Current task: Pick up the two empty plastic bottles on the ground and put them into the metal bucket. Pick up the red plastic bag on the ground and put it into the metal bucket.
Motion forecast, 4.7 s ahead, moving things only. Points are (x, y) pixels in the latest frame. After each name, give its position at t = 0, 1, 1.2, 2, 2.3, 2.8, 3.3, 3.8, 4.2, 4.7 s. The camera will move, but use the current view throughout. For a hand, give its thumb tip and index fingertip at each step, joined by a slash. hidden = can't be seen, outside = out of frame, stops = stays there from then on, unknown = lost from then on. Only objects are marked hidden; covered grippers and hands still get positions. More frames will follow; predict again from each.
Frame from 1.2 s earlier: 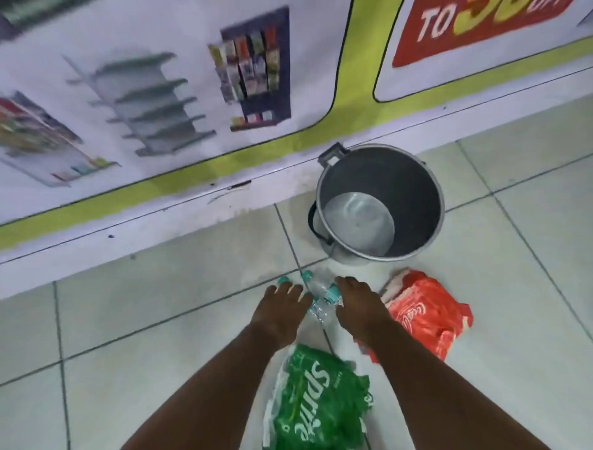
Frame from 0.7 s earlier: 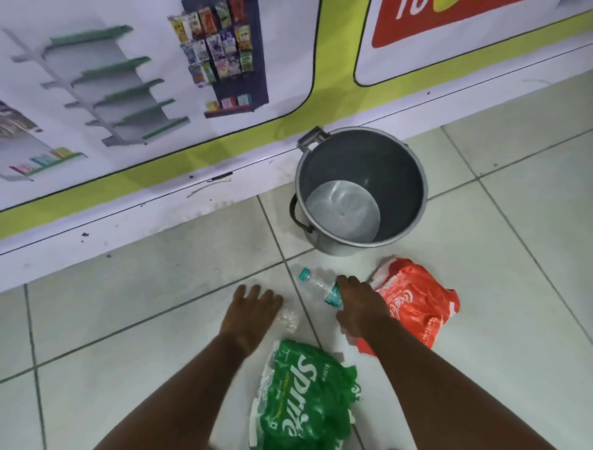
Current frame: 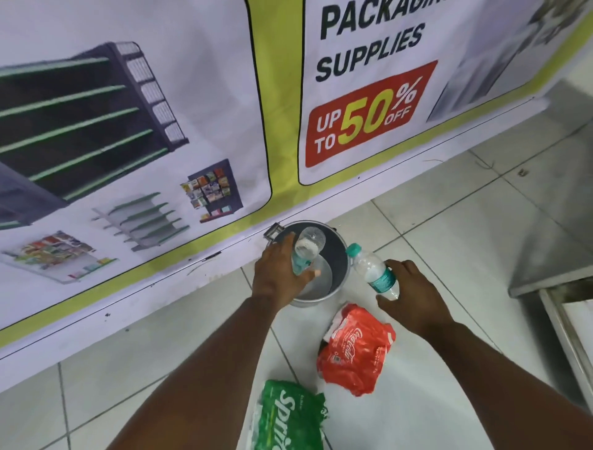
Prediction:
clear plastic bottle with teal label: (307, 251) (298, 270) (296, 273) (296, 273) (296, 273) hidden hidden hidden hidden hidden
clear plastic bottle with teal label: (375, 273) (320, 261) (311, 259) (311, 259) (311, 259) hidden hidden hidden hidden hidden
red Coca-Cola plastic bag: (355, 349) (355, 349) (355, 349) (350, 350) (347, 355) (333, 305) (314, 282) (289, 256) (287, 272) (287, 272)
green Sprite plastic bag: (289, 420) (289, 420) (289, 420) (289, 420) (289, 420) (289, 420) (289, 420) (289, 420) (289, 420) (288, 433)
left hand: (319, 271)/(294, 236) (246, 289)/(223, 248) (256, 294)/(232, 253) (264, 346)/(254, 315) (271, 354)/(260, 317) (326, 336)/(312, 308) (325, 302)/(323, 295) (253, 326)/(238, 293) (238, 331)/(224, 297) (238, 382)/(228, 347)
right hand: (374, 302)/(383, 268) (309, 250)/(313, 203) (320, 257)/(324, 220) (364, 327)/(369, 316) (360, 338)/(364, 334) (384, 296)/(365, 278) (318, 287)/(319, 275) (310, 284)/(295, 241) (297, 297)/(287, 268) outside/(268, 401)

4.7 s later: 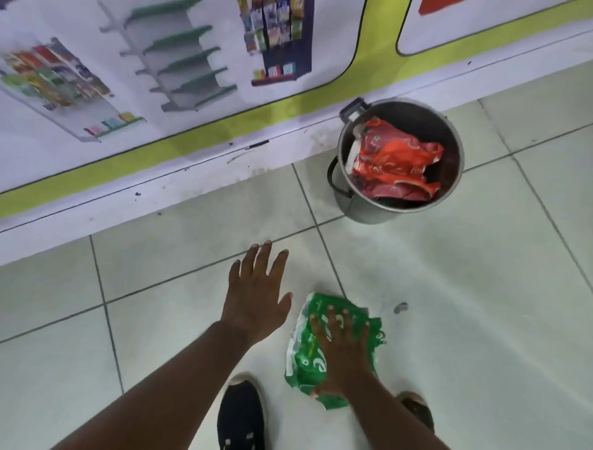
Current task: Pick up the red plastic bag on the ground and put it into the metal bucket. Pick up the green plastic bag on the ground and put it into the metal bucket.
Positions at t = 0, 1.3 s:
green Sprite plastic bag: (333, 350) (405, 134)
left hand: (293, 290)/(283, 247) (301, 258)/(295, 205)
right hand: (307, 395)/(316, 315) (403, 165)/(394, 141)

